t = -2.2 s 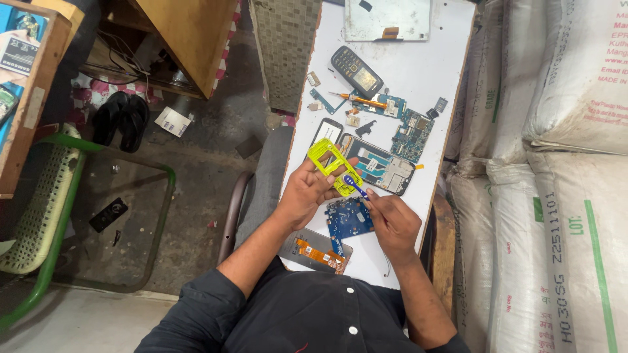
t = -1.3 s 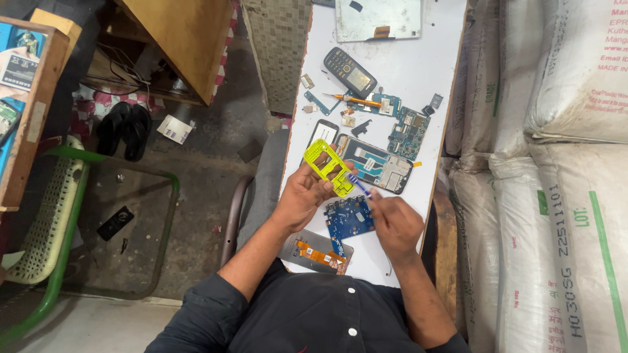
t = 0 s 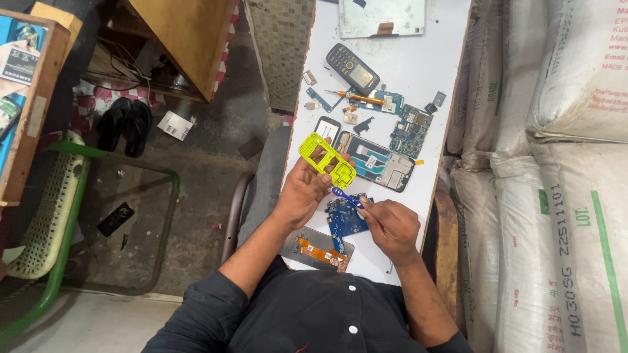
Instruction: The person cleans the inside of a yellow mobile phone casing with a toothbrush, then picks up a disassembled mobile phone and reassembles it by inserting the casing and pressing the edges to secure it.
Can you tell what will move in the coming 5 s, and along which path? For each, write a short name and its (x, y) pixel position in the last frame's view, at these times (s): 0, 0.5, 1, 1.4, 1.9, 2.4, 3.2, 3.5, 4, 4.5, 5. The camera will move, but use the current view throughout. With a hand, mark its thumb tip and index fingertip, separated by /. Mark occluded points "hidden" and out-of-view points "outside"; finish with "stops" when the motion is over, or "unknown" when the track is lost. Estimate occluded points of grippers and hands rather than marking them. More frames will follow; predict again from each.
yellow phone casing: (327, 161) (326, 161) (323, 160) (324, 161) (322, 164) (321, 168) (320, 172) (318, 169) (317, 168) (321, 170) (328, 175)
blue and pink toothbrush: (360, 206) (367, 194) (367, 194) (372, 191) (370, 190) (373, 194) (369, 192) (369, 192) (367, 193) (384, 187) (367, 194)
left hand: (330, 175)/(329, 141) (329, 171)/(332, 143) (327, 169)/(333, 154) (331, 174)/(334, 147) (333, 178)/(331, 151) (334, 182)/(326, 153) (331, 177)/(327, 167) (326, 173)/(322, 160) (328, 175)/(322, 158) (331, 179)/(326, 157) (338, 187)/(335, 163)
right hand: (359, 209)/(362, 199) (367, 198)/(370, 189) (368, 198)/(373, 190) (370, 194)/(375, 185) (368, 195)/(373, 187) (371, 197)/(376, 191) (365, 196)/(369, 189) (367, 198)/(371, 191) (364, 198)/(370, 191) (378, 192)/(383, 185) (368, 199)/(371, 189)

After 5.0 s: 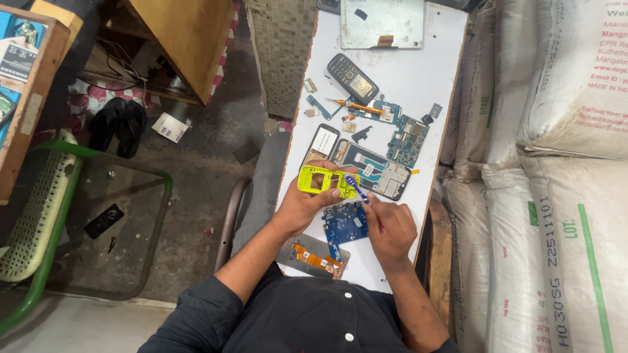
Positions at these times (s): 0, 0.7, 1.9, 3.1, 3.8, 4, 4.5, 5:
yellow phone casing: (329, 181) (341, 185) stops
blue and pink toothbrush: (367, 201) (369, 201) (369, 203) (379, 200) (358, 214) (367, 207) stops
left hand: (339, 194)/(336, 170) (333, 185)/(347, 168) (341, 194)/(354, 172) stops

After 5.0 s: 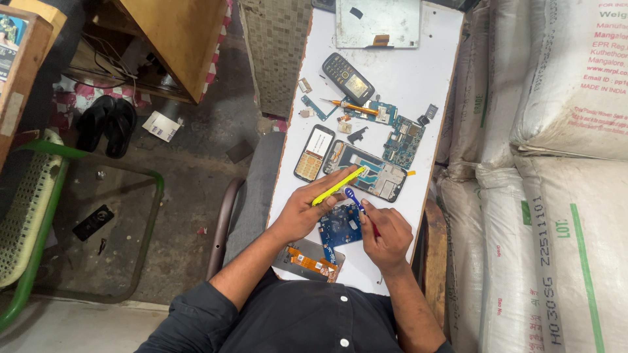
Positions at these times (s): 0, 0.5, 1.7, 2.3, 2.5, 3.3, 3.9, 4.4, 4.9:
blue and pink toothbrush: (363, 211) (363, 211) (377, 199) (374, 201) (368, 205) (379, 198) (357, 209) (368, 203) (362, 207)
left hand: (336, 200)/(351, 172) (337, 201)/(350, 173) (336, 201)/(352, 172) (334, 197)/(351, 171) (335, 198)/(351, 173) (325, 186)/(345, 173) (328, 188)/(344, 171) (327, 186)/(339, 174) (323, 181)/(336, 169)
right hand: (360, 212)/(362, 201) (361, 212)/(364, 201) (372, 203)/(377, 193) (370, 204)/(374, 193) (368, 206)/(372, 195) (373, 203)/(376, 190) (358, 211)/(360, 197) (362, 205)/(367, 193) (357, 209)/(365, 195)

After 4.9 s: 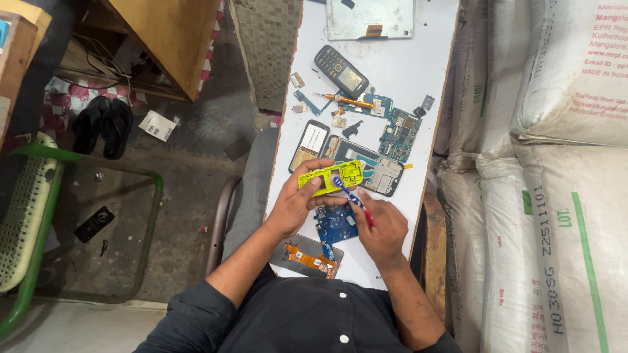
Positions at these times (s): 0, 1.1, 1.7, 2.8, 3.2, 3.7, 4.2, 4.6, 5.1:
blue and pink toothbrush: (358, 202) (351, 207) (353, 204) (358, 201) (352, 205) (372, 193) (359, 199) (369, 195) (371, 194)
left hand: (318, 177)/(331, 164) (330, 187)/(346, 167) (331, 187)/(343, 163) (328, 192)/(345, 166) (327, 188)/(345, 165) (329, 188)/(346, 166) (332, 187)/(344, 167) (333, 189)/(345, 170) (327, 185)/(342, 173)
right hand: (353, 204)/(360, 189) (353, 206)/(355, 197) (352, 208)/(352, 194) (355, 206)/(355, 195) (353, 206)/(354, 195) (366, 198)/(369, 185) (358, 203)/(361, 190) (365, 199)/(369, 185) (365, 199)/(369, 185)

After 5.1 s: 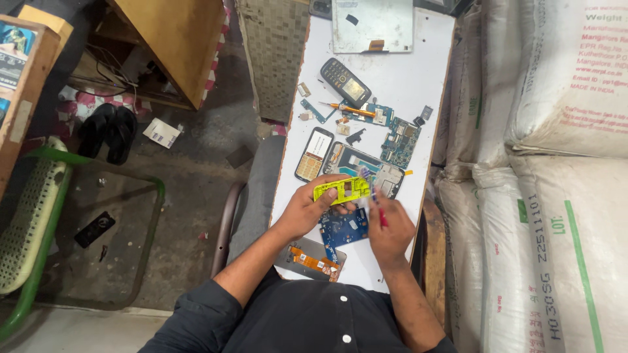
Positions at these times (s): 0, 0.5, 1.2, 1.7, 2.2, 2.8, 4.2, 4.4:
blue and pink toothbrush: (375, 198) (362, 205) (363, 203) (378, 197) (372, 199) (376, 198) (377, 198) (369, 201)
left hand: (334, 189)/(348, 179) (324, 180)/(343, 172) stops

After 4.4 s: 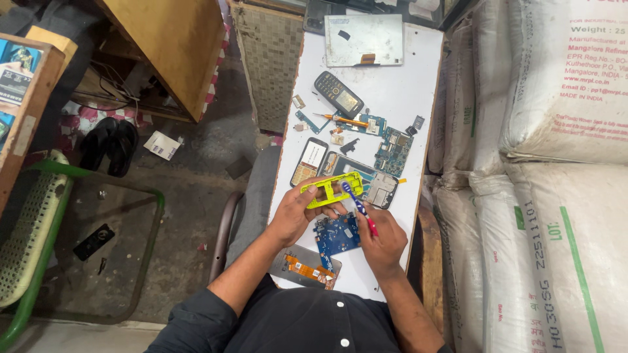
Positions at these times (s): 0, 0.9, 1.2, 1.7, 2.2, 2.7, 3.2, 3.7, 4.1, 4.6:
yellow phone casing: (332, 189) (331, 188) (331, 189) (331, 190) (333, 189) (335, 192) (341, 193) (349, 194) (373, 181) (378, 175)
blue and pink toothbrush: (360, 208) (358, 208) (362, 206) (353, 209) (362, 204) (367, 203) (369, 207) (368, 209) (385, 192) (381, 169)
left hand: (314, 186)/(334, 180) (316, 185)/(330, 169) (315, 185)/(330, 170) (320, 191)/(334, 172) (320, 189)/(333, 176) (322, 191)/(334, 178) (328, 195)/(340, 180) (336, 198)/(348, 178) (360, 187)/(369, 170) (366, 181)/(374, 166)
right hand: (362, 212)/(368, 205) (357, 212)/(362, 203) (359, 211)/(364, 203) (355, 213)/(360, 205) (360, 209)/(365, 203) (363, 210)/(369, 200) (365, 211)/(372, 206) (367, 212)/(373, 205) (342, 211)/(346, 203) (338, 209)/(341, 201)

